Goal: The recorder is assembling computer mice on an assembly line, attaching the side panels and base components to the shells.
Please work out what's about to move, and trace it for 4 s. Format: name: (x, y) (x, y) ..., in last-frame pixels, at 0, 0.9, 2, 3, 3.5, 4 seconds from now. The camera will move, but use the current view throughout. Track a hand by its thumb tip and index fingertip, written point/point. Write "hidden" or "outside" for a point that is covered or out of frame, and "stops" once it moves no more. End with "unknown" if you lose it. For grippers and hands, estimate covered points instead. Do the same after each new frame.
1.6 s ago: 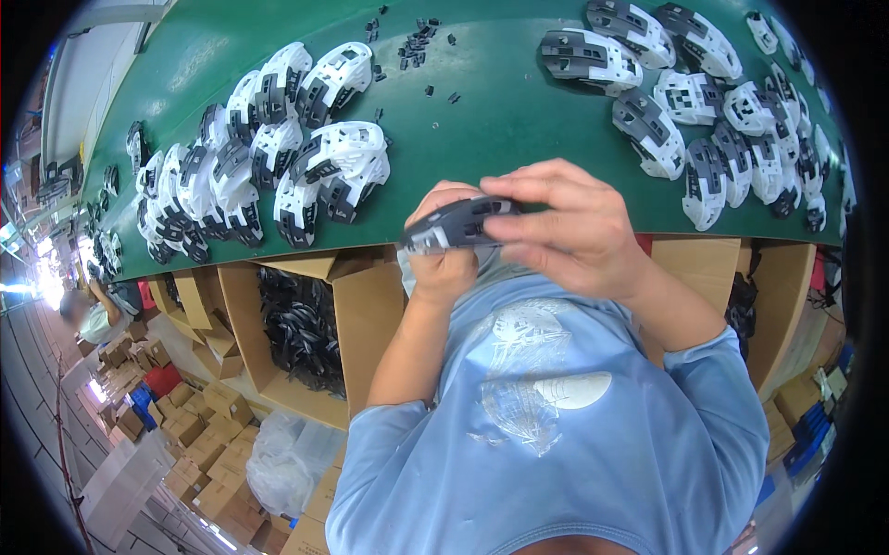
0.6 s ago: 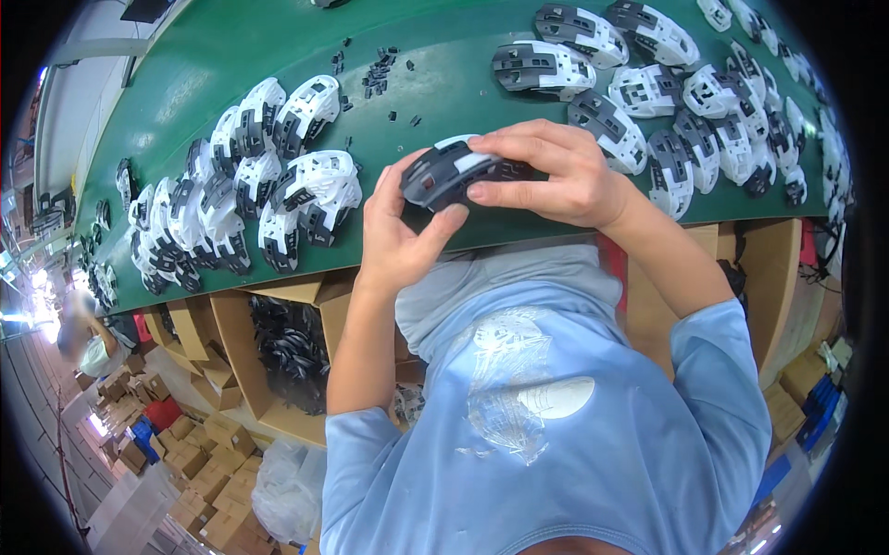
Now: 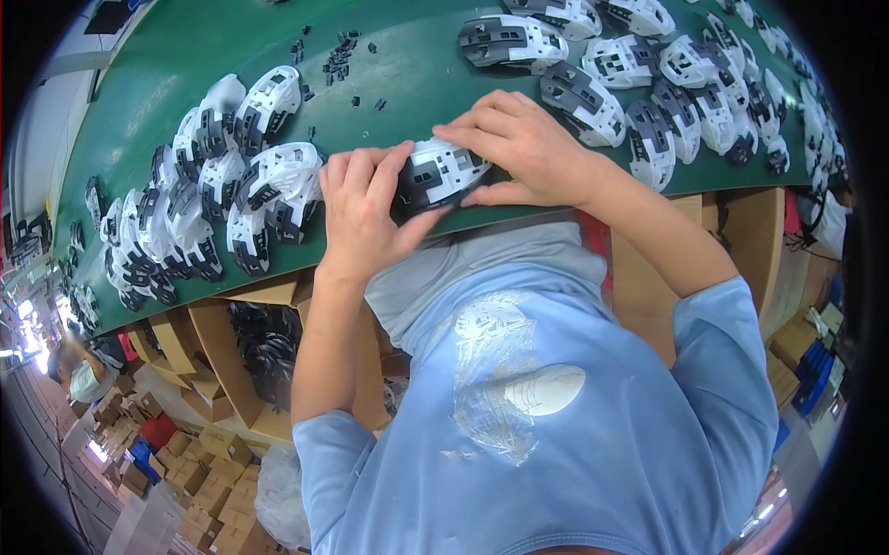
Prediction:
white and black mouse shell: (442, 172) (458, 173) (420, 153) (420, 153) (439, 161) (395, 203)
black side panel: hidden hidden hidden (354, 298) (629, 151) (461, 206)
left hand: (431, 205)/(412, 145) (460, 201)/(432, 146) (253, 328)/(252, 337) (352, 312)/(342, 314) (434, 197)/(408, 140) (428, 228)/(350, 160)
right hand: (475, 189)/(442, 134) (489, 189)/(457, 116) (644, 258)/(626, 221) (363, 310)/(322, 282) (642, 153)/(642, 112) (458, 192)/(457, 176)

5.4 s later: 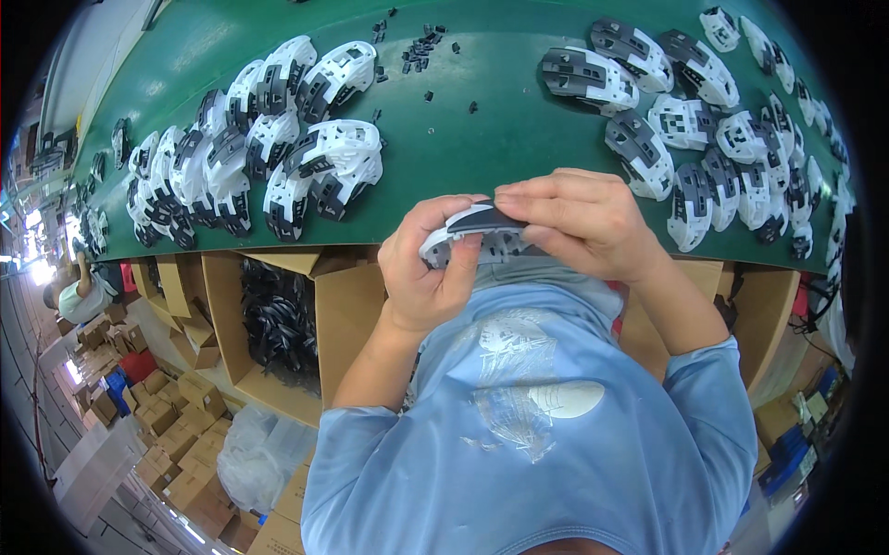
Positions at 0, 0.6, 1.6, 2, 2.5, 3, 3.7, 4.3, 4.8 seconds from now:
white and black mouse shell: (472, 239) (480, 197) (491, 189) (199, 36) (184, 83) stops
white and black mouse shell: hidden hidden hidden outside outside outside outside outside (438, 164)
pair of white and black mouse shells: hidden hidden hidden outside outside (407, 392) hidden hidden hidden
left hand: (477, 228)/(464, 200) (493, 204)/(478, 168) (481, 213)/(475, 152) (236, 29)/(192, 26) outside (401, 412)/(411, 385) (377, 302)/(373, 274) outside (420, 176)/(398, 140)
right hand: (529, 238)/(504, 205) (514, 215)/(507, 182) (512, 223)/(494, 138) (522, 265)/(516, 225) (525, 273)/(515, 238) (543, 241)/(532, 208) (510, 322)/(494, 301) (718, 288)/(718, 286) (728, 254)/(726, 261)

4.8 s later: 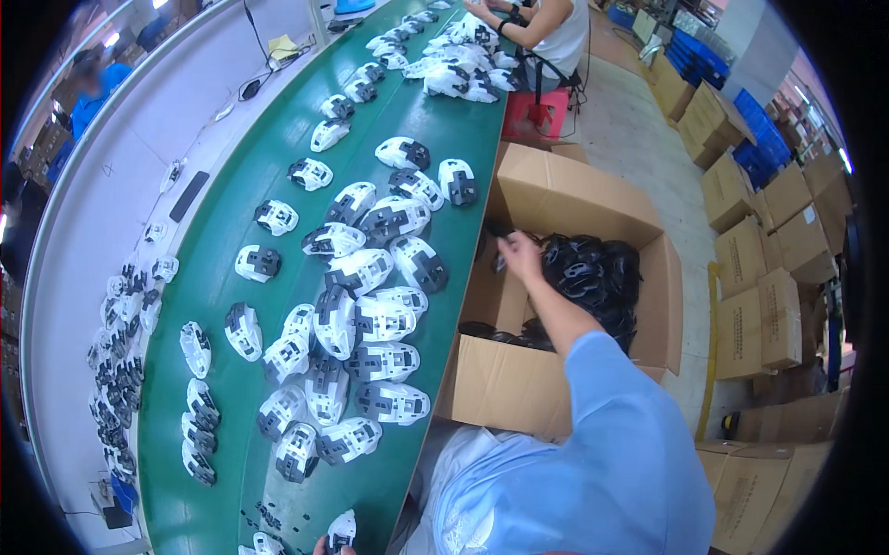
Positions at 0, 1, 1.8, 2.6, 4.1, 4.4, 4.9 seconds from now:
white and black mouse shell: (342, 531) (356, 538) (352, 536) (356, 528) (361, 517) (355, 510) (356, 520)
black side panel: (499, 230) (348, 517) (366, 526) (361, 517) hidden hidden hidden
left hand: (347, 541)/(323, 538) (372, 528)/(344, 522) (377, 525)/(354, 516) (374, 521)/(346, 517) (380, 518)/(341, 514) outside outside
right hand: (498, 240)/(506, 240) (370, 520)/(363, 508) (373, 515)/(358, 515) (377, 510)/(358, 518) (385, 504)/(339, 504) (385, 481)/(332, 480) (378, 487)/(327, 476)

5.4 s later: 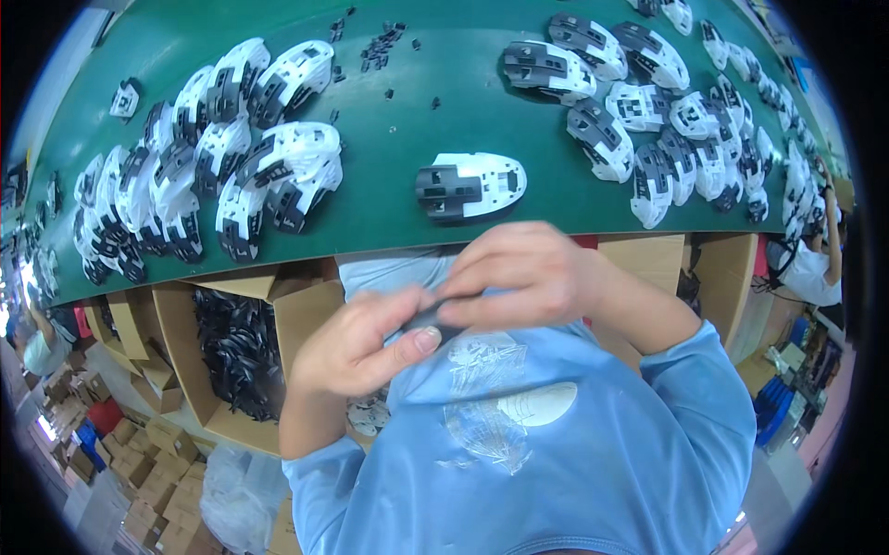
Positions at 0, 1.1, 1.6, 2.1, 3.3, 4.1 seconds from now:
white and black mouse shell: (471, 186) (400, 230) (418, 236) (435, 236) (379, 127) (160, 64)
black side panel: (433, 318) (511, 197) (453, 224) (461, 233) hidden hidden
left hand: (426, 329)/(427, 296) (425, 236)/(394, 192) (442, 245)/(417, 196) (455, 238)/(432, 193) (390, 151)/(336, 94) outside
right hand: (475, 314)/(455, 304) (525, 225)/(538, 180) (491, 246)/(482, 208) (484, 239)/(471, 199) (501, 230)/(506, 120) (494, 227)/(488, 185)

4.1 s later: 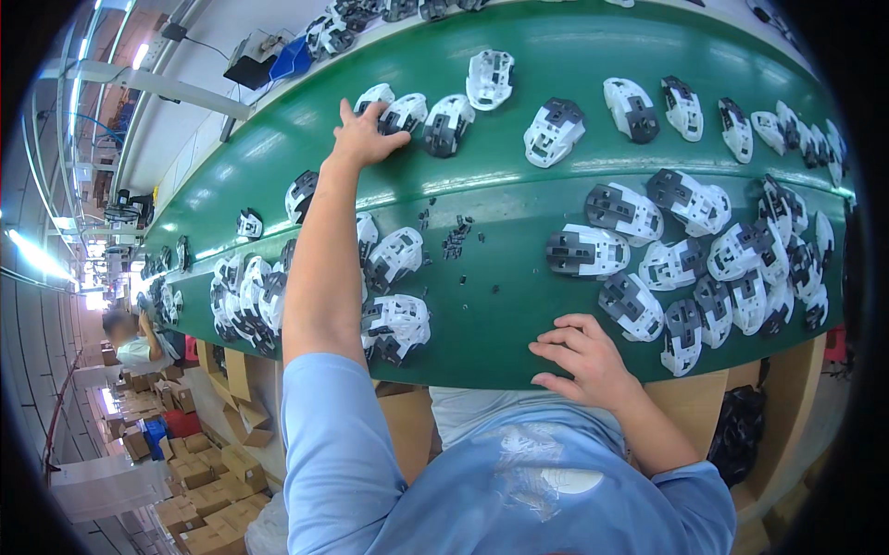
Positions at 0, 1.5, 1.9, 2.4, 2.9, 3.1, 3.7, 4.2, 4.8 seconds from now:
white and black mouse shell: (447, 125) (447, 125) (447, 125) (393, 212) (495, 330) (494, 322) (501, 354) (511, 358) (505, 369)
black side panel: hidden hidden hidden hidden hidden (767, 406) (512, 356) (518, 349) (509, 371)
left hand: (410, 136)/(377, 106) (459, 490)/(450, 490) (459, 167)/(396, 137) (380, 225)/(384, 201) (469, 338)/(467, 290) (468, 328)/(466, 285) (498, 368)/(509, 333) (502, 365)/(503, 334) (506, 381)/(500, 340)
right hand: (539, 379)/(537, 347) (526, 410)/(512, 393) (605, 441)/(607, 424) (735, 393)/(739, 390) (734, 406)/(746, 407) (752, 417)/(768, 411) (553, 365)/(539, 357) (556, 359)/(548, 346) (545, 389)/(536, 370)

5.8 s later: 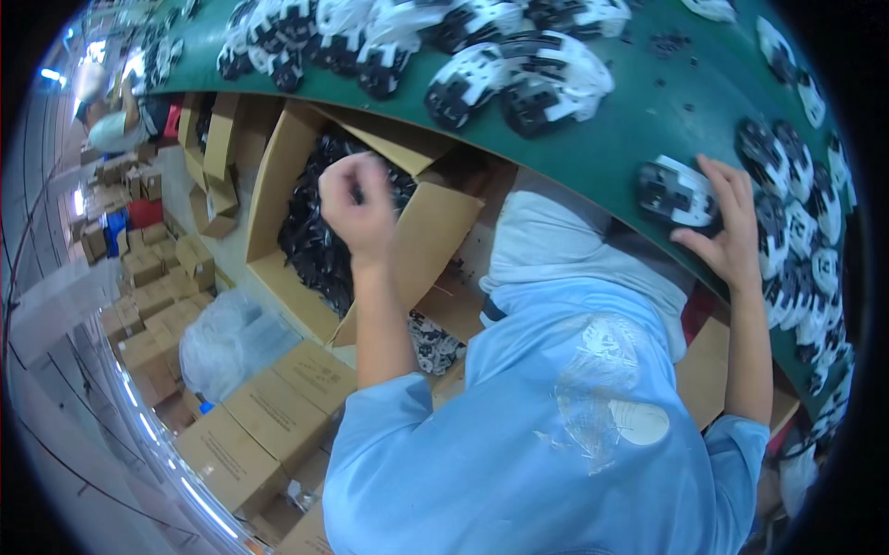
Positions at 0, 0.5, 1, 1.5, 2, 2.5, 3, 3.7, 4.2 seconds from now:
white and black mouse shell: (676, 193) (681, 189) (679, 189) (687, 218) (728, 222) (672, 204) (670, 204) (733, 195) (693, 185)
black side panel: hidden hidden (620, 282) (743, 186) (764, 192) (695, 213) (657, 212) (709, 221) hidden
left hand: (402, 169)/(384, 159) (366, 212)/(359, 222) (616, 280)/(605, 246) (647, 238)/(668, 167) (683, 198)/(670, 146) (646, 224)/(653, 163) (646, 222)/(650, 170) (675, 233)/(688, 124) (654, 196)/(671, 146)
right hand: (676, 232)/(701, 156) (678, 231)/(697, 158) (619, 304)/(607, 253) (738, 206)/(740, 165) (765, 223)/(753, 176) (706, 236)/(722, 193) (666, 243)/(673, 203) (683, 232)/(716, 169) (679, 219)/(701, 153)

